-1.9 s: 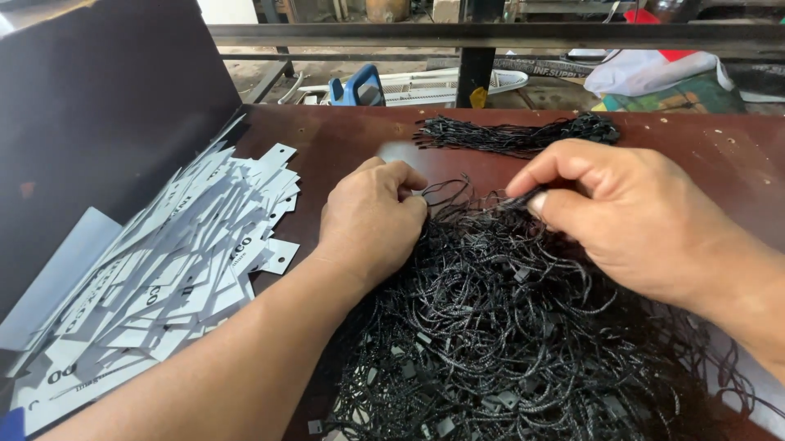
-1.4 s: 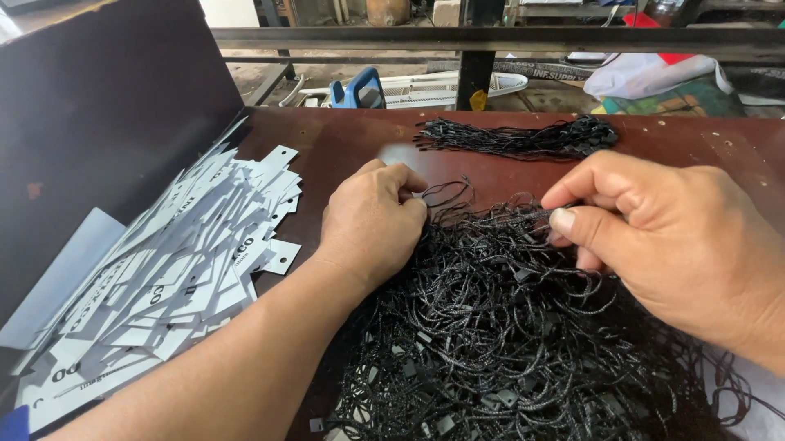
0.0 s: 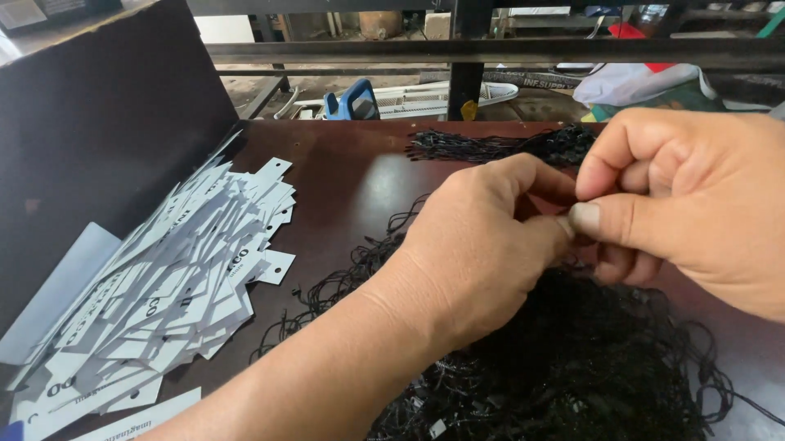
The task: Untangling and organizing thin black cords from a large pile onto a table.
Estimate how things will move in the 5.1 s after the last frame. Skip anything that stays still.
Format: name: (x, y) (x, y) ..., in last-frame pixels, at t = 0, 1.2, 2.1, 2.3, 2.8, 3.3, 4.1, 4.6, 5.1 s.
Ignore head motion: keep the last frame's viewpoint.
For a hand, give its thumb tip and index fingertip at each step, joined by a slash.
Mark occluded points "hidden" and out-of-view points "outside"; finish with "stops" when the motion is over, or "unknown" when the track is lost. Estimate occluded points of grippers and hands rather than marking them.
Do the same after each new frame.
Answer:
thin black cord: (569, 223) (610, 135) (509, 176) (510, 169) (508, 170) (523, 171) (526, 171) hidden hidden
left hand: (582, 221)/(586, 209) (562, 184)/(562, 219) (409, 165)/(426, 173) (415, 163)/(427, 170) (415, 168)/(420, 171) (459, 173)/(446, 169) (460, 153)/(447, 160) (453, 149)/(442, 156) (419, 195)/(450, 185)
right hand: (569, 213)/(582, 205) (652, 95)/(653, 78) (594, 174)/(590, 180) (599, 172)/(587, 171) (596, 170)/(580, 169) (616, 173)/(595, 164) (637, 177)/(612, 173) (589, 182)/(566, 178) (576, 197)/(554, 190)

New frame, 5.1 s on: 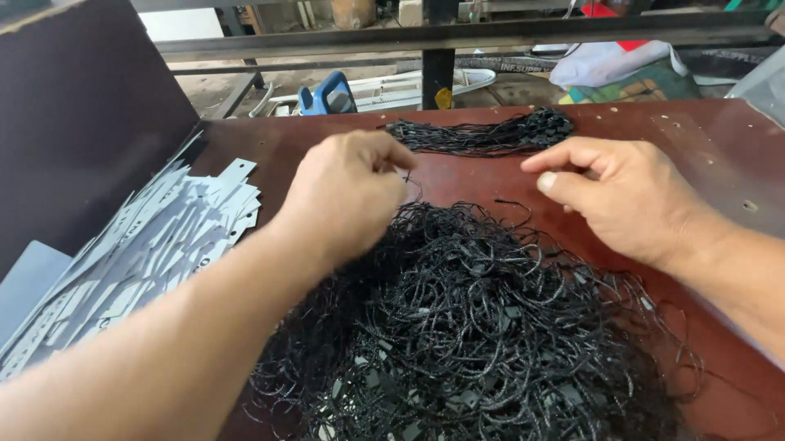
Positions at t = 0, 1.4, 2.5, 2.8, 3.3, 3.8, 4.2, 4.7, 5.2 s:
thin black cord: hidden hidden hidden hidden hidden (516, 244) (538, 206) (554, 154) (555, 103)
tangled pile of black cords: (466, 328) (480, 332) (481, 331) (491, 337) (486, 340) (470, 333) stops
left hand: (384, 188)/(418, 176) (443, 234)/(424, 236) (418, 217)/(427, 223) (509, 215)/(467, 184) (475, 290)/(450, 267) (414, 170)/(416, 201) (320, 136)/(331, 144) (383, 172)/(391, 151) (446, 190)/(449, 216)
right hand: (546, 180)/(525, 174) (542, 249)/(544, 258) (593, 201)/(583, 193) (614, 173)/(588, 147) (620, 216)/(598, 210) (531, 249)/(511, 243) (545, 210)/(529, 231) (570, 149)/(545, 140) (660, 54)/(626, 56)

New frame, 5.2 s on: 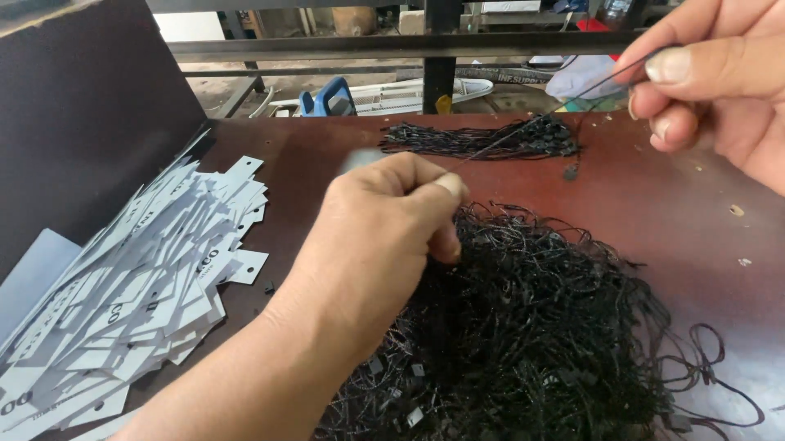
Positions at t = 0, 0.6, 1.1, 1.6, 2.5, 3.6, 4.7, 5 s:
thin black cord: (558, 108) (458, 158) (522, 147) (535, 172) (517, 173) (487, 160) stops
thin black cord: hidden hidden hidden hidden hidden hidden (414, 205) (418, 187)
left hand: (455, 185)/(459, 209) (442, 173)/(445, 211) (509, 162)/(495, 210) (488, 145)/(454, 192) (433, 165)/(421, 196) (344, 148)/(365, 139) (411, 204)/(408, 211) (413, 179)/(417, 153)
right hand: (657, 64)/(625, 66) (608, 64)/(585, 60) (535, 186)/(484, 134) (583, 173)/(560, 189) (617, 177)/(596, 176) (600, 146)/(582, 149) (537, 188)/(522, 188) (489, 190)/(468, 179)

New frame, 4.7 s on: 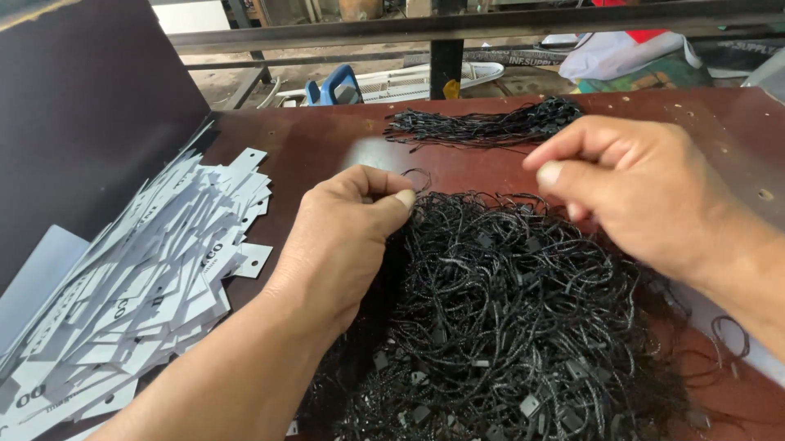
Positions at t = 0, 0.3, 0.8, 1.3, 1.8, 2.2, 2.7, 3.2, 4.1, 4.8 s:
thin black cord: (417, 196) (420, 177) (464, 178) (540, 84) (504, 180) (506, 157) (515, 151) (508, 160) (513, 157) hidden
left hand: (412, 195)/(409, 202) (413, 169)/(417, 142) (443, 184)/(447, 141) (473, 149)/(476, 193) (433, 169)/(421, 186) (415, 150)/(415, 165) (406, 151)/(409, 129) (462, 181)/(433, 172) (488, 174)/(468, 166) (465, 145)/(455, 154)
right hand: (545, 175)/(529, 175) (493, 179)/(471, 168) (480, 165)/(488, 187) outside/(604, 13) (586, 170)/(575, 181) (603, 153)/(596, 164) (622, 143)/(604, 133) (603, 164)/(573, 159) (561, 178)/(560, 155) (560, 173)/(546, 149)

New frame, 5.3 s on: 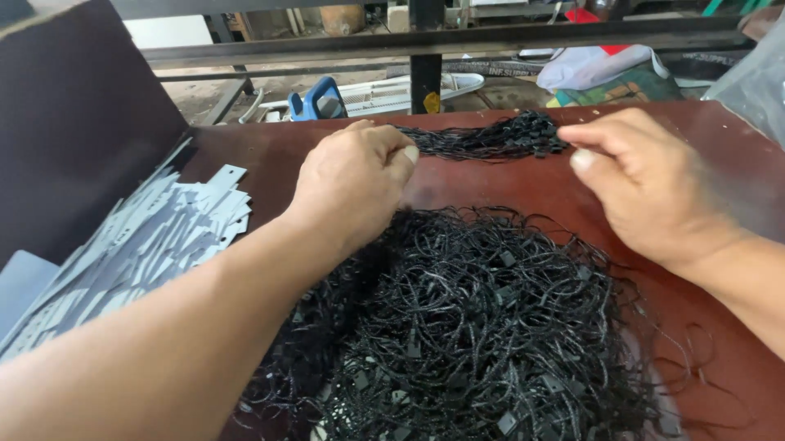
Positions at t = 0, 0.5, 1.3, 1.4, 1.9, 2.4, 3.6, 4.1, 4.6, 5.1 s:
thin black cord: hidden hidden (509, 218) (513, 221) (545, 187) (544, 206) (578, 137) (542, 175) (508, 137) (513, 152)
left hand: (405, 151)/(413, 163) (434, 252)/(423, 258) (431, 251)/(421, 261) (433, 251)/(422, 259) (425, 244)/(427, 252) (563, 211)/(538, 135) (513, 225)/(514, 237) (529, 161)/(545, 168) (471, 192)/(487, 120) (458, 187)/(467, 162)
right hand: (583, 155)/(564, 133) (547, 200)/(536, 206) (523, 218)/(513, 223) (526, 219)/(530, 233) (562, 179)/(555, 184) (556, 210)/(559, 213) (627, 81)/(611, 83) (543, 170)/(507, 162) (546, 147)/(503, 155) (578, 127)/(557, 134)

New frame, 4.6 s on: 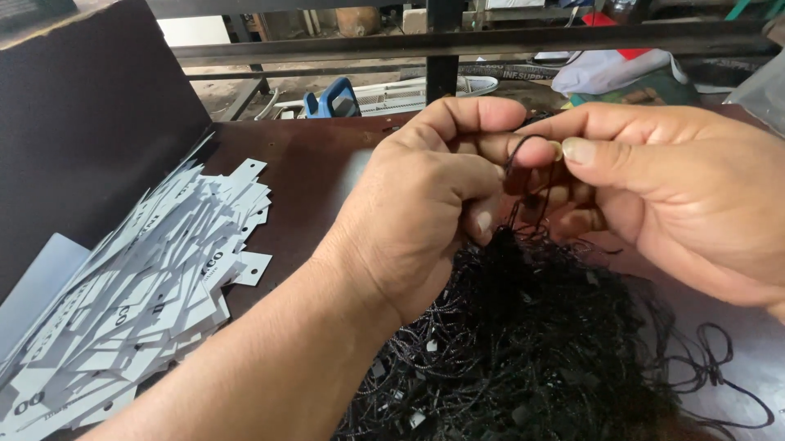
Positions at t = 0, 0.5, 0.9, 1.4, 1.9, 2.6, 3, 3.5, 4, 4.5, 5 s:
thin black cord: hidden hidden hidden hidden hidden (506, 184) (552, 151) (487, 155) (488, 166) (482, 161) (480, 160)
tangled pile of black cords: (478, 334) (478, 334) (477, 337) (481, 330) (483, 331) (460, 328) stops
left hand: (493, 194)/(510, 124) (480, 189)/(488, 164) (441, 202)/(440, 222) outside (460, 156)/(453, 122) (503, 159)/(512, 183) (546, 109)/(492, 77) (381, 144)/(387, 175) (386, 165)/(401, 172) (389, 154)/(397, 160) (330, 146)/(345, 134)
right hand: (566, 152)/(522, 159) (598, 132)/(577, 139) (633, 117)/(625, 121) (527, 196)/(511, 221) (593, 155)/(560, 148) (487, 212)/(512, 180) (540, 157)/(563, 193) (585, 167)/(586, 172) (573, 164)/(571, 171) (565, 151)/(578, 163) (591, 136)/(591, 150)

